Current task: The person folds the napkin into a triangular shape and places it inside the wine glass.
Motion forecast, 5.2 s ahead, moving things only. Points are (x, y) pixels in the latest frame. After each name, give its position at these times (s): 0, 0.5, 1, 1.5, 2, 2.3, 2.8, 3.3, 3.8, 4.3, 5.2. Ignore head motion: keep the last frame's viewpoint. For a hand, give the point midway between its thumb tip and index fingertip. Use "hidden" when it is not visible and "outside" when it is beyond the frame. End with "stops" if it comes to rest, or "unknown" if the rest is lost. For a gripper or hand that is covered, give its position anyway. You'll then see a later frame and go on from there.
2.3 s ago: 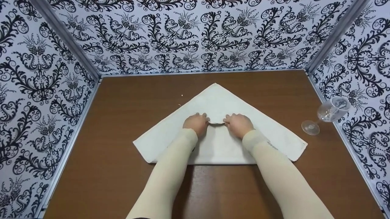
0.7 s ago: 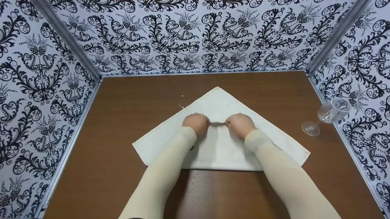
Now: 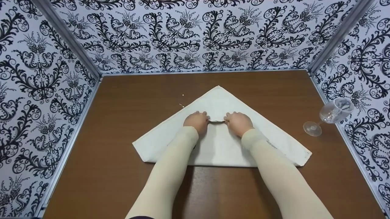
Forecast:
white cloth napkin: (219, 134) (219, 137) (219, 136) (219, 138) (219, 138) (219, 139) (219, 141) (219, 142) (219, 142) (218, 144) (219, 146)

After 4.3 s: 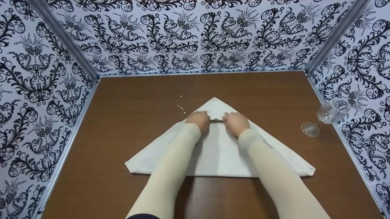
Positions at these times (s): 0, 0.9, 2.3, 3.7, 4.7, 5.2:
white cloth napkin: (217, 145) (217, 147) (218, 150) (218, 156) stops

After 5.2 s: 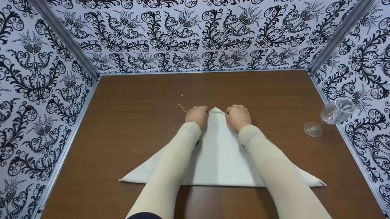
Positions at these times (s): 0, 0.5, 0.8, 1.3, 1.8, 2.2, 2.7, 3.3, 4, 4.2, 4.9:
white cloth napkin: (218, 155) (219, 155) (218, 154) (218, 152) (216, 137) (216, 134) (215, 128) stops
left hand: (208, 114) (216, 137) (215, 152) (214, 150) (213, 137) (213, 144) (215, 143) (206, 141) (184, 139) (178, 140) (168, 138)
right hand: (227, 117) (230, 135) (229, 152) (229, 151) (227, 138) (228, 143) (225, 141) (229, 142) (248, 141) (254, 142) (267, 143)

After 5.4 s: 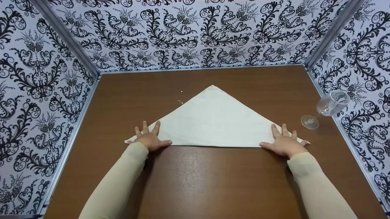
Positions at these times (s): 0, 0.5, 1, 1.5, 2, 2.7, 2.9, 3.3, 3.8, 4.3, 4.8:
white cloth napkin: (214, 123) (214, 123) (214, 121) (215, 119) (216, 117) (216, 115) stops
left hand: (167, 133) (174, 130) (190, 132) unknown
right hand: (267, 136) (260, 131) (249, 132) unknown

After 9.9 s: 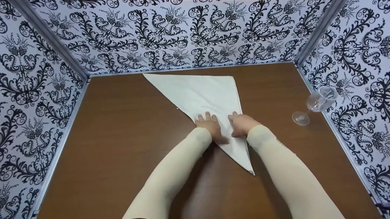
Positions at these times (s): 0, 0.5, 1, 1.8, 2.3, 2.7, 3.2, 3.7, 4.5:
right hand: (231, 127) (231, 117) (229, 117) (227, 115) (227, 117) (227, 117) (227, 113) (227, 115) (230, 114)

